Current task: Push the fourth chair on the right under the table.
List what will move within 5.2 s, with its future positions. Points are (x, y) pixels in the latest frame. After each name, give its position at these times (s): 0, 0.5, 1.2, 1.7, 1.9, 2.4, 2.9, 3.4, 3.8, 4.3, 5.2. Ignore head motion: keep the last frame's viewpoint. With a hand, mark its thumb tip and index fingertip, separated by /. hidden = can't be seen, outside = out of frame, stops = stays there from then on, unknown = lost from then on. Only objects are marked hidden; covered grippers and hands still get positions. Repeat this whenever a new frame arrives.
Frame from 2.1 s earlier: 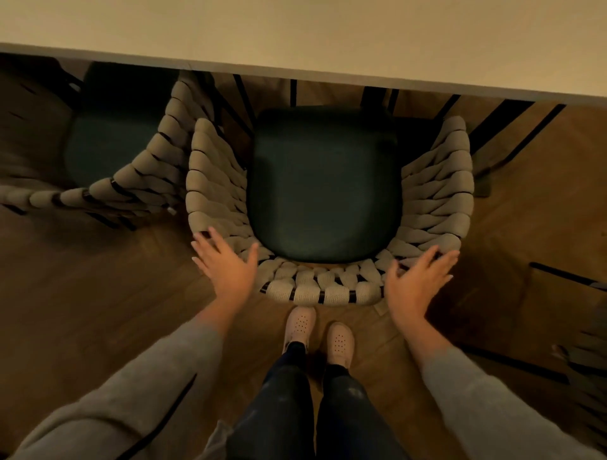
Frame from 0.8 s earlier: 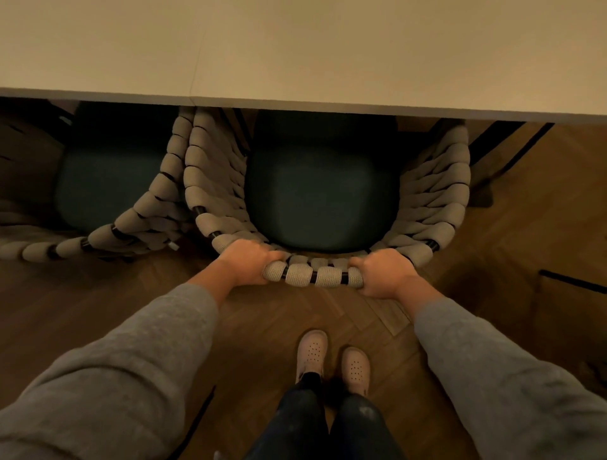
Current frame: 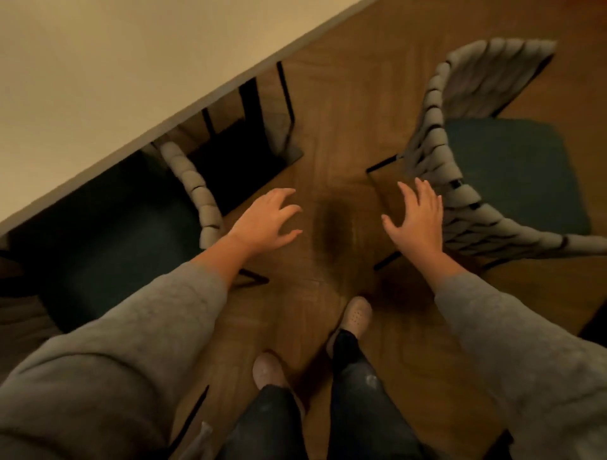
woven chair with green seat: (498, 171) (549, 139) (525, 128) (501, 164) (479, 193) (415, 230) (442, 208) (413, 188) (376, 167) (370, 160) (318, 135)
left hand: (296, 233)/(294, 212) (413, 147)/(442, 129) (432, 110)/(439, 113) (404, 182)/(409, 178) (392, 230)/(396, 222) (359, 318)/(367, 298) (433, 305)/(425, 296) (461, 278)/(448, 272) (421, 243)/(411, 240) (420, 232)/(414, 222) (355, 189)/(352, 172)
right hand: (385, 213)/(405, 182) (458, 168)/(499, 158) (436, 145)/(448, 142) (422, 216)/(431, 207) (420, 263)/(427, 252) (445, 358)/(439, 336) (517, 309)/(515, 295) (510, 236)/(502, 229) (472, 196)/(444, 191) (475, 183)/(451, 186) (407, 145)/(387, 151)

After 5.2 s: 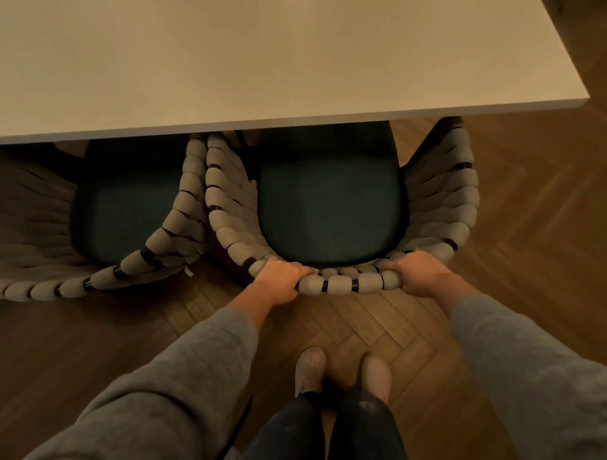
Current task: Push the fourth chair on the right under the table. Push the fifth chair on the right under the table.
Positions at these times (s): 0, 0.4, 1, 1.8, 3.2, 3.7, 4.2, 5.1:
woven chair with dark grey seat: hidden hidden hidden hidden outside outside outside (331, 7)
left hand: (302, 283)/(316, 264) (305, 272)/(319, 254) (368, 270)/(349, 242) outside/(606, 143) outside outside outside outside
right hand: (396, 276)/(376, 266) (399, 263)/(381, 258) (411, 261)/(406, 217) outside outside outside outside outside

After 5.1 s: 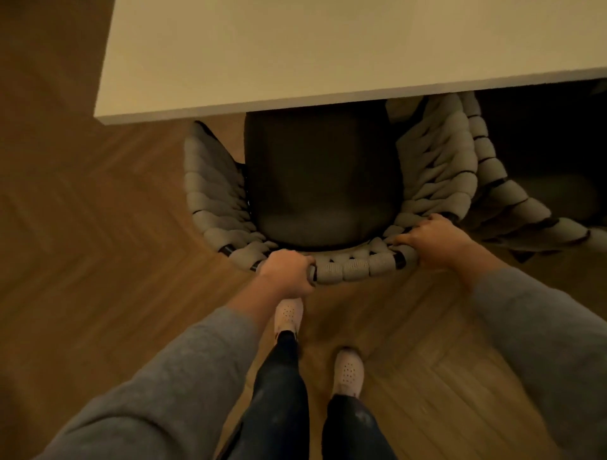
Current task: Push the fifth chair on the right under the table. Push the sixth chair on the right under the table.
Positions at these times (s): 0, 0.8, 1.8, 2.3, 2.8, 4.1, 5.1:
woven chair with dark grey seat: (324, 188) (291, 212) (276, 191) (268, 194) stops
woven chair with dark grey seat: (541, 171) (541, 171) (541, 171) (541, 171) (541, 171) (537, 184) (501, 173)
left hand: (316, 282)/(315, 262) (251, 322)/(255, 307) (242, 285)/(244, 269) (355, 270)/(349, 223) (568, 273)/(564, 221) (588, 280)/(577, 263) (570, 247)/(561, 237)
right hand: (408, 256)/(386, 238) (349, 294)/(335, 286) (333, 255)/(319, 247) (400, 259)/(402, 205) outside outside outside

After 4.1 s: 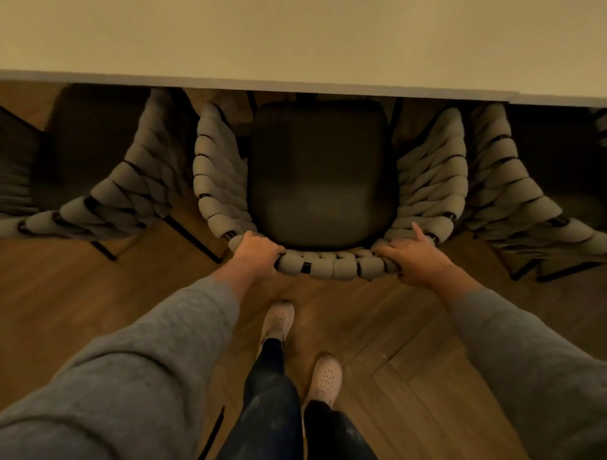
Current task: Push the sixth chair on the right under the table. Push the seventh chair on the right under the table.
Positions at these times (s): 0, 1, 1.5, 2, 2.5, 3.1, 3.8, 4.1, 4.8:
woven chair with dark grey seat: (324, 188) (318, 173) (318, 173) (382, 171) stops
left hand: (278, 265)/(285, 252) (273, 235)/(279, 227) (271, 235)/(277, 228) (315, 244)/(307, 215) (529, 293)/(532, 259) outside outside outside outside
right hand: (396, 271)/(372, 252) (393, 232)/(378, 218) (390, 236)/(375, 221) (383, 248)/(379, 202) outside outside outside outside outside

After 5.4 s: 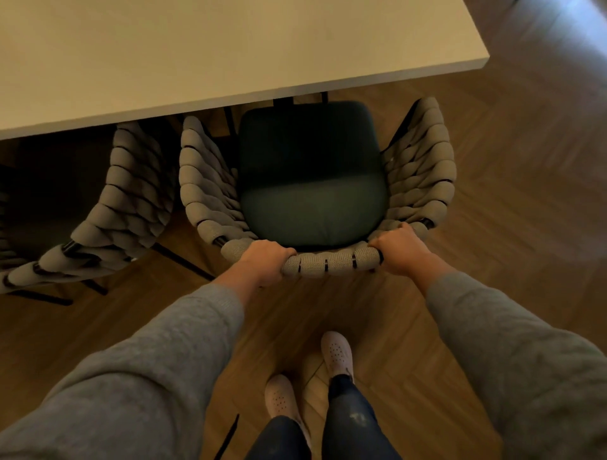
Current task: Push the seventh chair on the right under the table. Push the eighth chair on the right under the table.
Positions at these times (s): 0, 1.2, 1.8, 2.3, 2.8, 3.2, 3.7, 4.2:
woven chair with dark grey seat: (66, 199) (66, 199) (66, 199) (77, 209) (85, 212) (95, 220) (101, 210) (109, 206)
woven chair with green seat: (313, 185) (323, 176) (308, 170) stops
left hand: (287, 271)/(295, 256) (307, 254)/(307, 231) (60, 264)/(48, 226) outside outside outside outside outside/(8, 272)
right hand: (374, 257)/(368, 253) (374, 253)/(361, 224) (86, 263)/(83, 223) (36, 287)/(29, 256) (53, 289)/(52, 278) (67, 310)/(66, 304) (70, 283)/(67, 272) (80, 275)/(76, 265)

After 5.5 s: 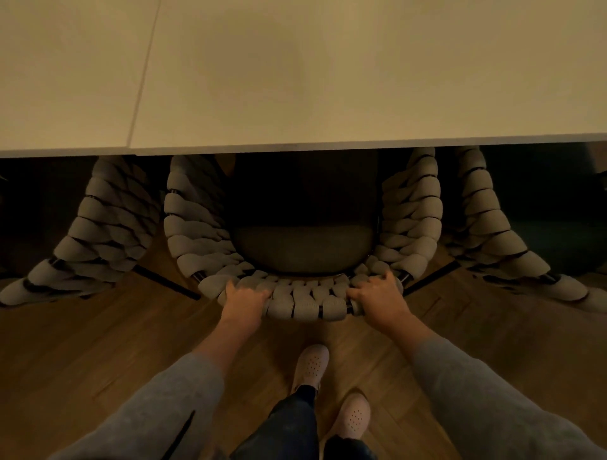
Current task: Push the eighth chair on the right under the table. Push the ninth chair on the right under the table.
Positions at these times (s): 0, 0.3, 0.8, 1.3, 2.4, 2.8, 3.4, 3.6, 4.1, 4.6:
woven chair with dark grey seat: (303, 223) (304, 221) (292, 215) (292, 215) (292, 215) hidden hidden hidden hidden hidden
left hand: (255, 304)/(266, 292) (257, 302)/(268, 290) (293, 322)/(267, 287) (561, 331)/(558, 284) outside outside outside outside outside outside
right hand: (361, 303)/(352, 298) (361, 299)/(351, 294) (365, 316)/(361, 264) outside outside outside outside outside outside outside

